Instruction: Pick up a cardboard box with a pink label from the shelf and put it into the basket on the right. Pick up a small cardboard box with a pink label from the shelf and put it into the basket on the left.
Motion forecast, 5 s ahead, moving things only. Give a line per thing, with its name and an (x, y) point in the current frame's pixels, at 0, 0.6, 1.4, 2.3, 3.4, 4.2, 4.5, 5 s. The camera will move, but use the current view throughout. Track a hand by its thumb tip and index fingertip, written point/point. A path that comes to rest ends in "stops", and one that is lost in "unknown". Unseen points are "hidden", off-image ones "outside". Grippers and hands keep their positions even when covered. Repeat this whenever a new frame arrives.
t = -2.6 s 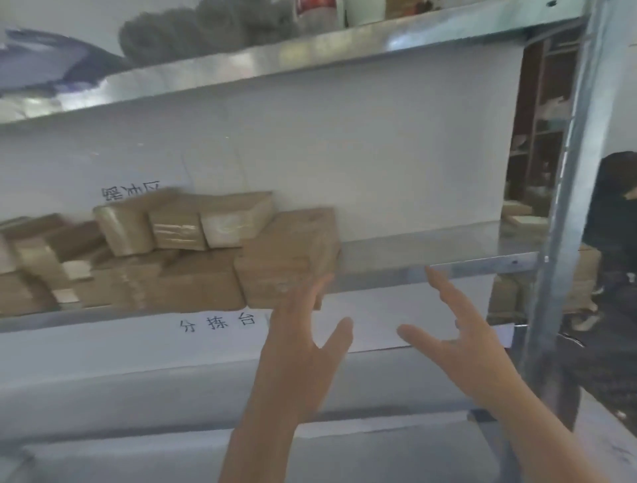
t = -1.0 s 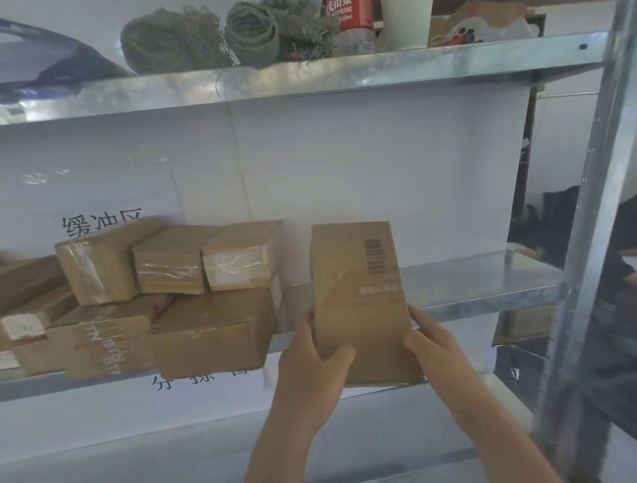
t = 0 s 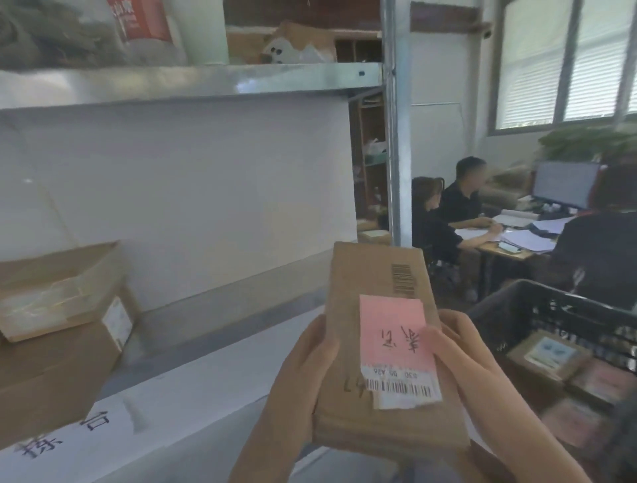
long cardboard box with pink label and printed barcode: (386, 349) (568, 332) outside outside outside outside outside hidden
left hand: (342, 337)/(351, 306) (585, 343)/(526, 281) (621, 302)/(607, 262) outside outside outside outside (584, 337)/(545, 282)
right hand: (420, 331)/(417, 318) outside outside outside outside outside outside (625, 344)/outside

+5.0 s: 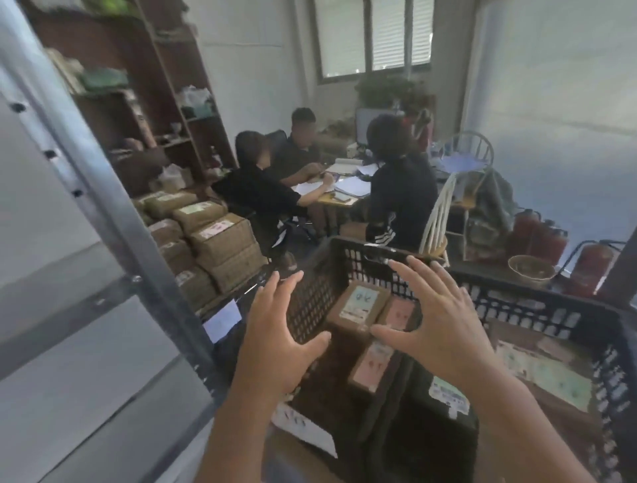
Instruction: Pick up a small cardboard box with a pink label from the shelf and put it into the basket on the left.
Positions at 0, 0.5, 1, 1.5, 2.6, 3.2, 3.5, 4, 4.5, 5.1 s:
small cardboard box with pink label: hidden hidden hidden hidden hidden hidden hidden outside outside (283, 363)
left hand: (335, 328)/(299, 267) outside unknown
right hand: (368, 324)/(393, 253) (98, 479)/(116, 342) unknown

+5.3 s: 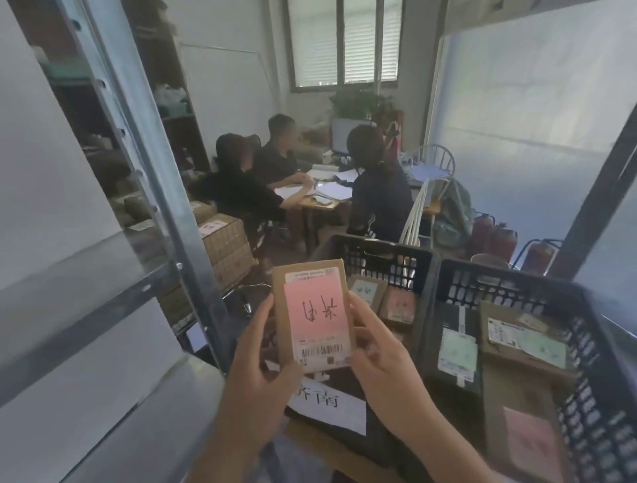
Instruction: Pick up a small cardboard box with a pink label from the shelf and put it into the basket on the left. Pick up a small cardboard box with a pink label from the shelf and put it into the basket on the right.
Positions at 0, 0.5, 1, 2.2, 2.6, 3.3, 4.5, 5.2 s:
small cardboard box with pink label: (313, 317) (317, 296) (336, 319) (342, 340) (342, 347) (342, 347) hidden hidden
left hand: (306, 354)/(276, 294) (300, 326)/(302, 289) (309, 301)/(319, 288) (296, 304)/(294, 290) (307, 307)/(301, 282) (293, 348)/(267, 302) unknown
right hand: (348, 347)/(347, 292) (296, 324)/(329, 279) (313, 330)/(350, 308) (320, 338)/(368, 323) (336, 321)/(385, 297) (350, 339)/(388, 278) unknown

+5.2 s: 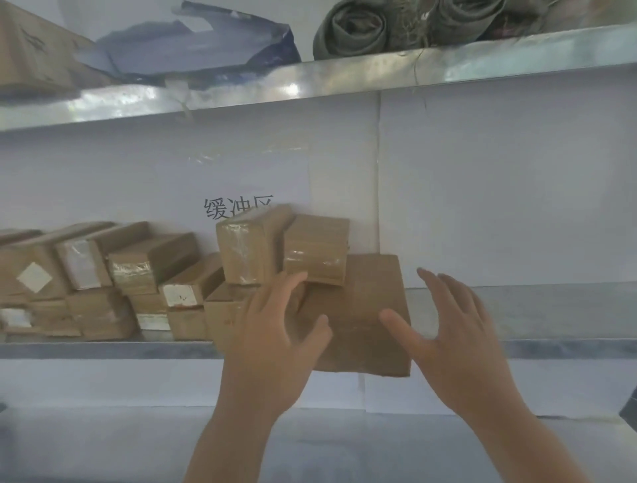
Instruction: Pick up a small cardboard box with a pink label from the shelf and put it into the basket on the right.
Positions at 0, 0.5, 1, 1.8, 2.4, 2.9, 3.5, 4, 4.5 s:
small cardboard box with pink label and black corner mark: (317, 249) (317, 249) (342, 256) (477, 268) outside outside hidden hidden hidden
left hand: (323, 317)/(308, 271) (330, 254)/(306, 220) (350, 236)/(321, 233) (452, 325)/(424, 245) outside outside unknown
right hand: (388, 314)/(419, 265) (353, 263)/(364, 234) (388, 227)/(369, 252) (526, 328)/(527, 267) outside unknown

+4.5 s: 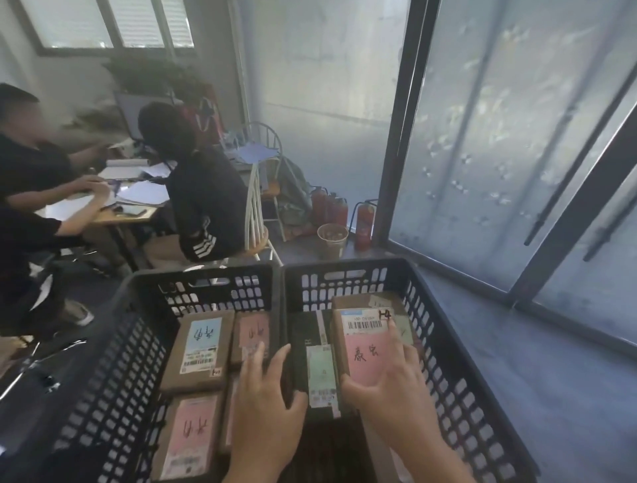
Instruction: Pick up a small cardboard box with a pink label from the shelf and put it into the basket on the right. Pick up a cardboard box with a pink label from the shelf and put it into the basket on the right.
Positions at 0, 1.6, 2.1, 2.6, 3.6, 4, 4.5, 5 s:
small cardboard box with pink label and black corner mark: (366, 351) (312, 312) (312, 312) (312, 312) hidden hidden hidden hidden
left hand: (304, 387)/(290, 338) (294, 371)/(284, 326) unknown
right hand: (339, 382)/(396, 315) (297, 361)/(343, 301) unknown

